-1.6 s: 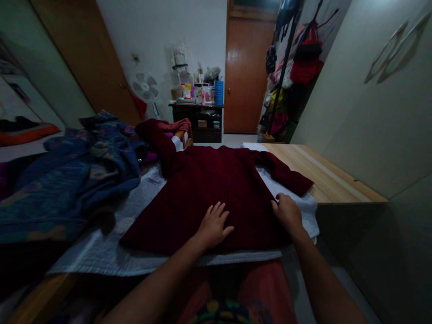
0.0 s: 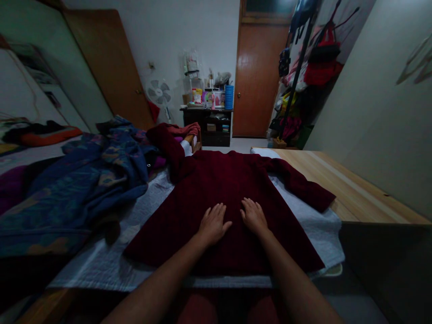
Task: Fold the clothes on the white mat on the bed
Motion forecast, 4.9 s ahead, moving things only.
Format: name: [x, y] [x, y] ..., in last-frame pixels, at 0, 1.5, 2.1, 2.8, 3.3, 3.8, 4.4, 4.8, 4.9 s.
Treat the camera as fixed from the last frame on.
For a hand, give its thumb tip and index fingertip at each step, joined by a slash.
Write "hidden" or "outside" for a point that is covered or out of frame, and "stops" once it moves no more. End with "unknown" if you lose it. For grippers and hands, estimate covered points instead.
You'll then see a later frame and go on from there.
left hand: [230, 223]/[227, 208] [218, 200]/[211, 192] [217, 171]/[211, 167] unknown
right hand: [242, 210]/[241, 201] [231, 182]/[232, 176] [230, 182]/[232, 176] [226, 167]/[229, 164] [232, 162]/[237, 158] [233, 162]/[233, 158] [232, 161]/[238, 158] [230, 162]/[228, 159] [228, 163]/[227, 160]

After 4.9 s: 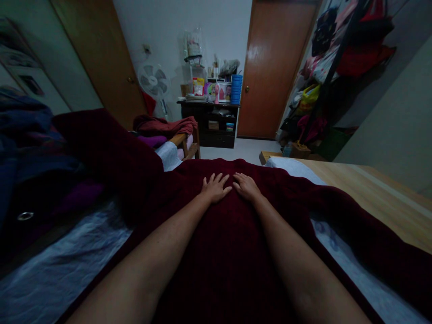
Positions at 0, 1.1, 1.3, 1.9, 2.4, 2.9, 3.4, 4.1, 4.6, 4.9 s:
left hand: [232, 187]/[228, 176] [192, 224]/[189, 206] [193, 234]/[189, 214] [196, 236]/[193, 221] [182, 228]/[184, 215] [166, 232]/[162, 212] [167, 231]/[176, 227] [190, 230]/[193, 221] [177, 242]/[180, 231] [148, 229]/[152, 227]
right hand: [234, 183]/[233, 175] [236, 223]/[242, 208] [234, 233]/[239, 214] [256, 266]/[260, 240] [264, 277]/[268, 248] [265, 278]/[268, 250] [265, 276]/[267, 249] [266, 279]/[268, 249] [265, 277]/[267, 249] [221, 258]/[223, 235]

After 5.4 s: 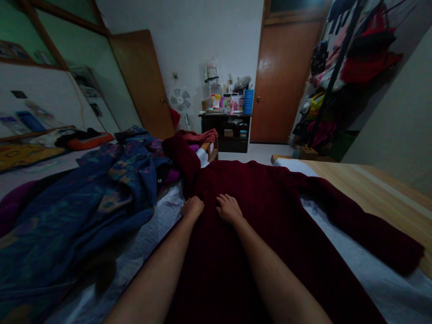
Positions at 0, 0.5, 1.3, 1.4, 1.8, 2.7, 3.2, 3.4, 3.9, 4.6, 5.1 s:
left hand: [200, 202]/[197, 203] [192, 198]/[193, 199] [225, 201]/[221, 194] [227, 203]/[221, 194] [230, 210]/[235, 202] [244, 242]/[247, 225] [246, 258]/[253, 244] [252, 277]/[253, 252] [257, 294]/[256, 270] [261, 309]/[263, 304] [256, 270]/[261, 283]
right hand: [217, 208]/[216, 198] [214, 208]/[216, 198] [232, 207]/[229, 200] [236, 207]/[236, 198] [246, 216]/[249, 204] [253, 243]/[251, 230] [258, 257]/[253, 239] [258, 260]/[254, 240] [261, 266]/[258, 246] [282, 268]/[280, 270] [281, 268]/[279, 269]

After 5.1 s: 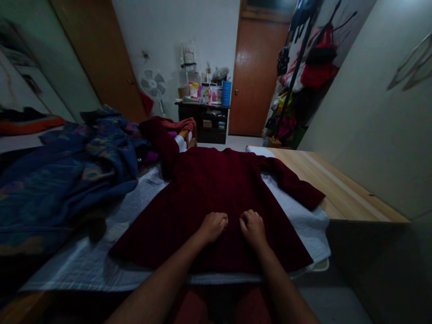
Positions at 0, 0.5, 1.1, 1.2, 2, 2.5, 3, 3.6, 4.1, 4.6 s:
left hand: [224, 221]/[227, 229] [225, 199]/[227, 207] stops
right hand: [242, 219]/[241, 220] [243, 218]/[241, 219] [270, 193]/[271, 188] [270, 191]/[274, 186] [277, 182]/[279, 175] [243, 180]/[238, 169] [240, 202]/[237, 194] [254, 201]/[259, 194] [237, 203]/[236, 189] [232, 207]/[238, 192]

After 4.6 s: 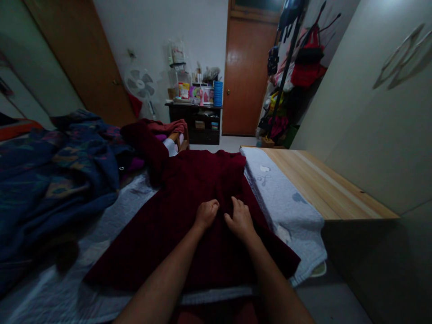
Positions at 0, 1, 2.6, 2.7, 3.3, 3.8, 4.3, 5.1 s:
dark red long-sleeved garment: [206, 205] [205, 207] [196, 208] stops
left hand: [216, 206]/[220, 210] [225, 216]/[229, 201] [199, 196]/[201, 188] [214, 202]/[218, 196] [241, 192]/[238, 195] [236, 190]/[229, 180] [221, 198]/[226, 191] [237, 219]/[240, 206]
right hand: [226, 214]/[232, 198] [266, 235]/[262, 227] [231, 233]/[232, 217] [232, 233]/[232, 217] [248, 228]/[246, 213] [243, 228]/[240, 211] [220, 247]/[223, 224] [235, 257]/[229, 237]

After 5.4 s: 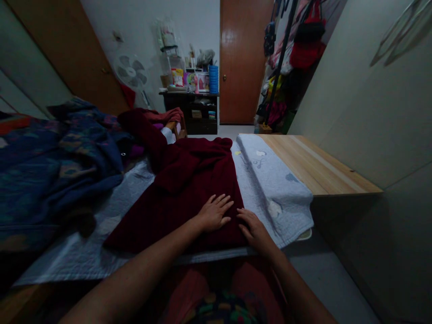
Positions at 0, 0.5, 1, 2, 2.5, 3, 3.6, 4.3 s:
dark red long-sleeved garment: [196, 189] [196, 189] [196, 189] [196, 189] [196, 189] [194, 181] [194, 181] [195, 178]
left hand: [230, 219]/[235, 204] [224, 226]/[227, 223] [225, 235]/[229, 226] [207, 192]/[213, 191] [216, 166]/[217, 164] [216, 169]/[214, 166] [201, 158]/[198, 150] [187, 155]/[191, 149]
right hand: [242, 225]/[235, 216] [239, 225]/[242, 208] [239, 222]/[239, 212] [217, 192]/[220, 181] [220, 184]/[219, 181] [226, 156]/[224, 155] [223, 158]/[222, 153] [221, 159]/[223, 148]

